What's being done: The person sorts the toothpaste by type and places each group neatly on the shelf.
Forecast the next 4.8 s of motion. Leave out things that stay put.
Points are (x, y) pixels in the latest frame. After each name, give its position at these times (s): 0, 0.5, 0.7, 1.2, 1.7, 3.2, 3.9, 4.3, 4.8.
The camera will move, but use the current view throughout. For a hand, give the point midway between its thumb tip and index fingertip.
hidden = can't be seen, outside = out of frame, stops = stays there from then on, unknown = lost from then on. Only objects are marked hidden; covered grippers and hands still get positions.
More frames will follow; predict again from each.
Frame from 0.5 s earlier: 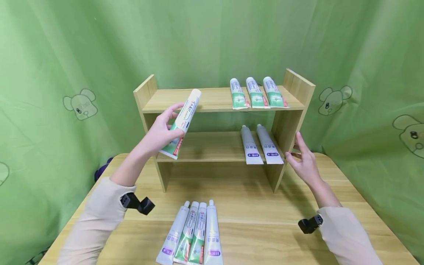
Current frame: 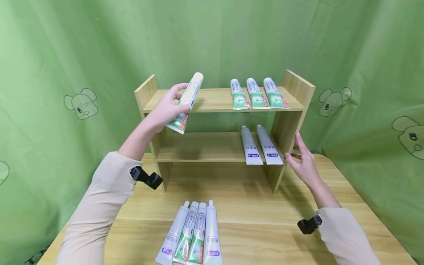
green and white toothpaste tube: (187, 102) (199, 95) (201, 96) (208, 97) (216, 97) (222, 95) stops
left hand: (200, 98) (212, 90) (214, 92) (222, 97) (227, 99) (219, 108) (204, 158) (195, 177) (186, 200)

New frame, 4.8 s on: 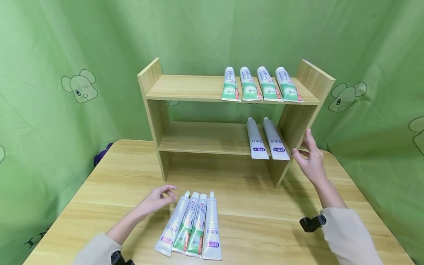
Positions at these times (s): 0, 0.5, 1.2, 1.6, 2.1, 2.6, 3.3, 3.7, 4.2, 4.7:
silver toothpaste tube with purple label: (174, 224) (174, 224) (173, 224) (172, 224) (169, 219) (178, 209) (197, 191) (203, 180) (211, 169) (222, 152)
left hand: (188, 193) (187, 206) (187, 216) (188, 216) (184, 211) (193, 202) (210, 185) (216, 173) (224, 162) (234, 147)

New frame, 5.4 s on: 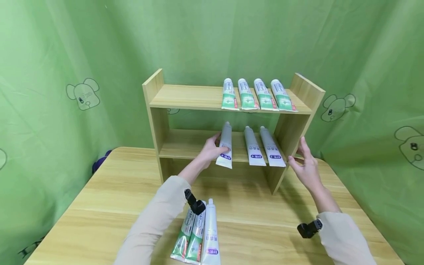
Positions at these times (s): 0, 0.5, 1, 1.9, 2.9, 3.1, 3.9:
silver toothpaste tube with purple label: (225, 145) (231, 153) (233, 155) (234, 152) (236, 146) stops
left hand: (236, 141) (241, 149) (241, 153) (241, 164) (243, 157) (243, 157) (208, 184)

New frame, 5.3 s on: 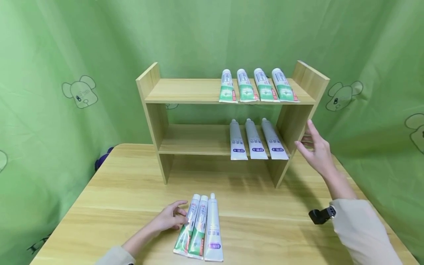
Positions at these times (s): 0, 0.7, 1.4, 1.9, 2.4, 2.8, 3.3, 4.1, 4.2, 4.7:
green and white toothpaste tube: (188, 225) (188, 224) (186, 224) (181, 218) (178, 200) (176, 184) (179, 155) (178, 117) (179, 114) (181, 96)
left hand: (199, 210) (200, 214) (200, 216) (195, 211) (194, 193) (193, 177) (195, 149) (194, 112) (195, 108) (196, 92)

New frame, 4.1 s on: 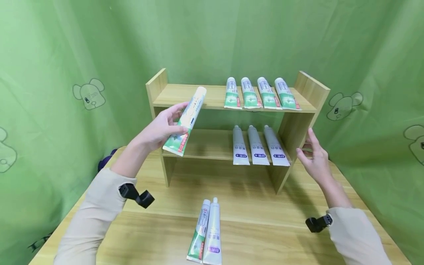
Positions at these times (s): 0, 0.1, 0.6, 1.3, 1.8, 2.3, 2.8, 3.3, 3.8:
green and white toothpaste tube: (187, 120) (188, 116) (190, 100) (199, 93) (205, 93) (210, 91) stops
left hand: (200, 116) (201, 112) (202, 97) (211, 90) (217, 91) (219, 93) (223, 93) (223, 92) (222, 90)

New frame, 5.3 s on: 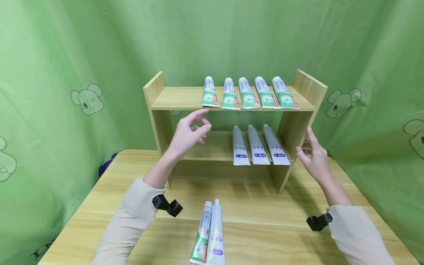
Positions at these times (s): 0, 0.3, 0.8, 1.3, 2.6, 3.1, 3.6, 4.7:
green and white toothpaste tube: (203, 232) (203, 232) (203, 232) (203, 232) (203, 230) (203, 230) (201, 230) (198, 207)
left hand: (220, 118) (220, 138) (215, 165) (212, 188) (215, 218) (216, 219) (215, 221) (212, 198)

